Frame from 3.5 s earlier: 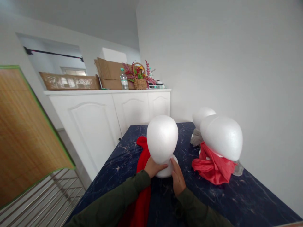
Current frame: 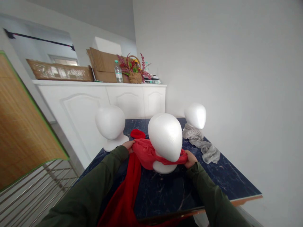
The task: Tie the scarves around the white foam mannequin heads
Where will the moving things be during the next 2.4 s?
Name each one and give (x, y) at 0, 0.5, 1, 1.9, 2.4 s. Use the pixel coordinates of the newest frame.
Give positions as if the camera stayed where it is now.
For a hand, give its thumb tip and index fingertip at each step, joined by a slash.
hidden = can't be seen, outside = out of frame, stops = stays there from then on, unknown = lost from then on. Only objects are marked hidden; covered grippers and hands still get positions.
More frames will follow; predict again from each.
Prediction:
white foam mannequin head: (165, 140) (165, 140) (165, 140) (166, 139) (111, 139)
coral pink scarf: (149, 155) (144, 133) (164, 126) (136, 151) (136, 151)
left hand: (139, 138)/(140, 140) (137, 123)/(139, 124) unknown

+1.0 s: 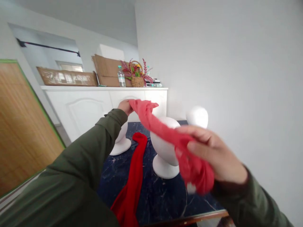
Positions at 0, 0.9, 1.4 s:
white foam mannequin head: (166, 146) (168, 143) (114, 144)
coral pink scarf: (166, 132) (138, 157) (138, 157)
right hand: (186, 140)/(178, 128) (172, 161)/(173, 150) (132, 175)/(127, 151)

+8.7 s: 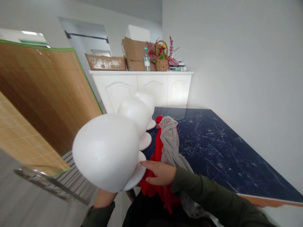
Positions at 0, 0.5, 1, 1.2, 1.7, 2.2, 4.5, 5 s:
white foam mannequin head: (109, 153) (107, 151) (107, 151) (107, 151) (107, 151) (107, 151) (113, 155) (200, 129)
right hand: (148, 180)/(139, 161) (189, 149)/(185, 145) unknown

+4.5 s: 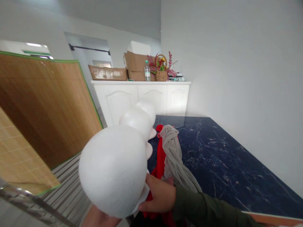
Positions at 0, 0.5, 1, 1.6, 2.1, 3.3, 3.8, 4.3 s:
white foam mannequin head: (115, 172) (208, 141) (208, 131) stops
gray scarf: (175, 161) (175, 161) (175, 161) (176, 164) (177, 166) (193, 175) (213, 192) (234, 174)

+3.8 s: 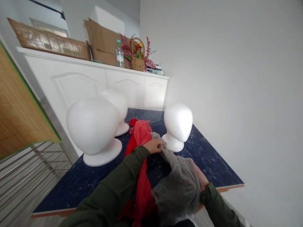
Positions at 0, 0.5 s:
gray scarf: (178, 182) (201, 162)
left hand: (161, 150)/(161, 149) (165, 150)/(170, 145)

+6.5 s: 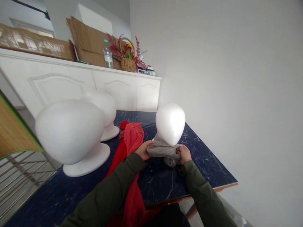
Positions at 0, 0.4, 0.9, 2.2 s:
white foam mannequin head: (170, 127) (166, 128) (186, 122) (186, 112)
gray scarf: (164, 150) (159, 162) (168, 158) (182, 135)
left hand: (155, 144)/(155, 146) (150, 150)/(153, 144) (173, 142)/(174, 134) unknown
right hand: (179, 148)/(177, 148) (177, 150)/(176, 146) (186, 139)/(182, 136) (177, 151)/(173, 142)

